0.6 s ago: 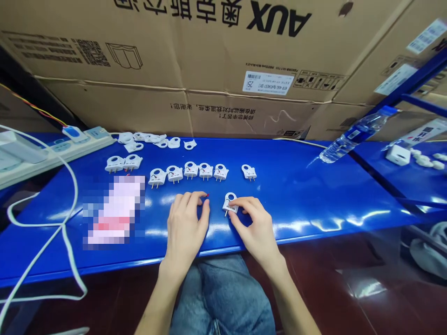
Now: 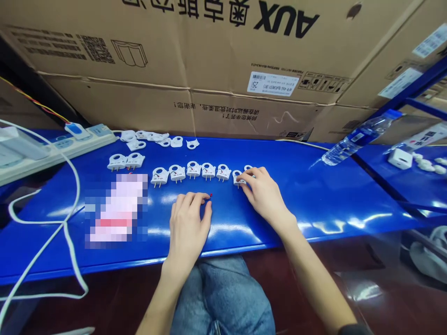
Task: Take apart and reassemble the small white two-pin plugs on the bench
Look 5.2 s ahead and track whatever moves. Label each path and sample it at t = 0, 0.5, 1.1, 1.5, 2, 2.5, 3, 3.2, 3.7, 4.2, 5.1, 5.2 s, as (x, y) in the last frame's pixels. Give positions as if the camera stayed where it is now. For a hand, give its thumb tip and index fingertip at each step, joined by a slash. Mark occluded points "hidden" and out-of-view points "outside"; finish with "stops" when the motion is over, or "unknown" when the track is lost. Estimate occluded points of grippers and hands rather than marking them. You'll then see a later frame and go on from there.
white two-pin plug: (249, 169) (255, 178) (225, 197) (227, 197) (227, 197) (227, 197) (226, 196) (226, 196) (227, 198) (229, 198) stops
short red wire: (210, 195) (210, 195) (210, 200) (215, 201) (222, 203) (224, 204) (226, 202) (227, 201) (229, 200) (229, 200) (230, 201) (232, 199)
left hand: (208, 202)/(211, 198) (208, 202)/(211, 193) (209, 203)/(211, 204) (213, 203)/(215, 205) (220, 208)/(222, 205) (220, 208)/(221, 204) (221, 207)/(221, 205) (220, 207)/(220, 204) (222, 209)/(224, 204) (223, 209)/(228, 204) (221, 209)/(223, 205) (221, 208)/(223, 205)
right hand: (243, 181)/(236, 180) (256, 186)/(252, 179) (232, 201)/(222, 198) (232, 201)/(224, 197) (229, 204)/(223, 201) (230, 204)/(225, 204) (228, 206)/(224, 205) (232, 202)/(228, 202) (234, 201)/(230, 200) (235, 201)/(230, 202) (238, 200)/(233, 196) (234, 202)/(231, 198)

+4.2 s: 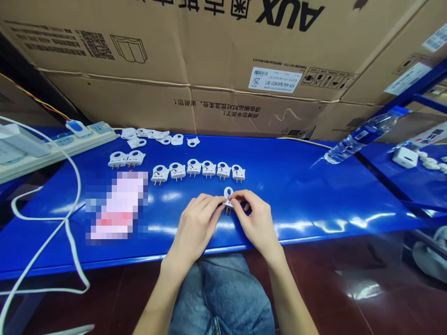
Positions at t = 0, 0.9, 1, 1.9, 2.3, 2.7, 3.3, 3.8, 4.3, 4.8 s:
white two-pin plug: (228, 196) (229, 198) (231, 198) (252, 175) stops
short red wire: (228, 198) (230, 199) (232, 197) (246, 182) (252, 176) stops
left hand: (223, 207)/(228, 202) (221, 207)/(223, 203) (221, 206)/(223, 203) (218, 204)/(219, 200) (208, 203)/(203, 192) (207, 213)/(202, 192) (177, 206)/(168, 184) (148, 216)/(164, 181) (198, 219)/(188, 195) (180, 192)/(166, 175)
right hand: (235, 199)/(230, 200) (238, 199)/(233, 194) (234, 200)/(231, 196) (254, 177)/(252, 178) (234, 204)/(230, 197) (219, 213)/(220, 191) (248, 211)/(245, 185) (260, 205)/(243, 177) (223, 213)/(220, 191) (216, 214)/(219, 192)

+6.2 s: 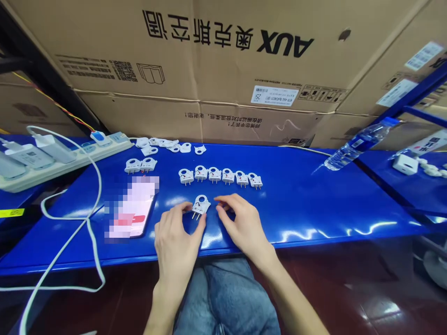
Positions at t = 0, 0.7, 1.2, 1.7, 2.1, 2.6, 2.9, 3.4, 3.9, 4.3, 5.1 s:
white two-pin plug: (200, 205) (183, 201) (169, 187) (170, 177) stops
short red wire: (200, 206) (199, 195) (209, 202) stops
left hand: (202, 213)/(193, 207) (183, 208)/(177, 207) (171, 189)/(171, 192) (175, 184)/(176, 181) (224, 212)/(230, 208) (189, 195)/(187, 188) (191, 196)/(186, 184) (194, 197)/(184, 183) (193, 198)/(185, 185) (192, 199)/(185, 185) (194, 200)/(190, 189)
right hand: (219, 206)/(213, 201) (202, 193)/(199, 196) (213, 201)/(210, 201) (211, 205)/(207, 204) (202, 177)/(198, 179) (188, 172)/(182, 174) (185, 171)/(181, 173) (201, 168)/(199, 169) (202, 169)/(199, 171) (203, 167)/(198, 167) (214, 170)/(212, 171)

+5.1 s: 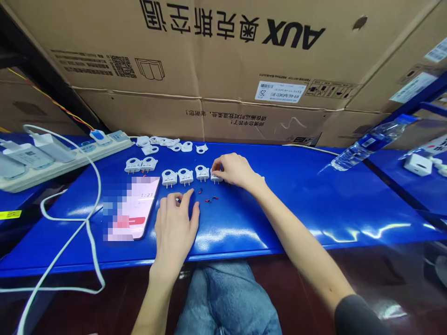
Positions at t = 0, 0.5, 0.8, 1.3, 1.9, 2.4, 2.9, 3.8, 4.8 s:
left hand: (196, 202)/(192, 190) (199, 203)/(199, 190) (204, 206)/(209, 198) (204, 206)/(206, 192) (204, 206)/(205, 193) (209, 208)/(207, 198) (212, 211)/(209, 201) (211, 208)/(209, 201) (211, 208)/(208, 197)
right hand: (217, 171)/(214, 172) (217, 169)/(215, 171) (222, 178)/(220, 181) (233, 172)/(229, 173) (227, 179)/(224, 180) (246, 176)/(243, 177) (232, 183)/(230, 184) (259, 175)/(255, 177) (239, 181)/(238, 185)

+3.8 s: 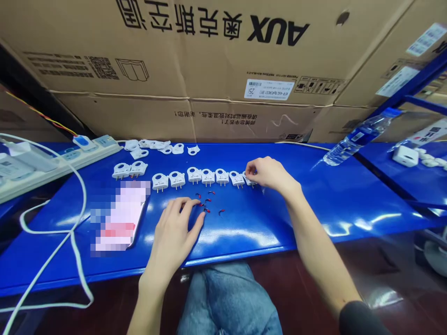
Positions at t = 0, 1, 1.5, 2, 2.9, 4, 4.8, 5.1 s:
short red wire: hidden (226, 185) (215, 193) hidden hidden hidden hidden hidden
left hand: (202, 212)/(200, 204) (202, 212)/(199, 200) (201, 211)/(200, 198) (202, 210)/(201, 207) (194, 201)/(197, 192) (202, 222)/(199, 199) (191, 215)/(186, 194) (132, 223)/(171, 185)
right hand: (251, 175)/(248, 177) (230, 182)/(229, 186) (225, 215)/(224, 199) (216, 200)/(214, 196) (211, 214)/(209, 197) (213, 220)/(214, 198) (268, 201)/(244, 180) (278, 207)/(241, 183)

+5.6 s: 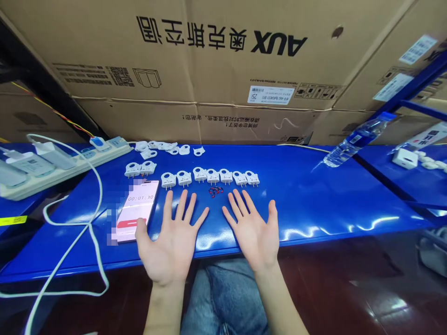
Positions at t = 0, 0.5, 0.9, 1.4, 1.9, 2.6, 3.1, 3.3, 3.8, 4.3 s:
white two-pin plug: (252, 178) (252, 178) (252, 178) (255, 192) (220, 208) stops
left hand: (144, 216)/(170, 187) (208, 216)/(202, 189) (208, 219)/(204, 199) stops
right hand: (271, 201)/(241, 181) (226, 211)/(227, 191) (240, 203)/(234, 190) (260, 208)/(255, 198) (225, 223)/(217, 214) (227, 193)/(221, 192) (219, 200)/(215, 203) (220, 198)/(215, 203) (214, 192)/(210, 190) (211, 192)/(208, 195)

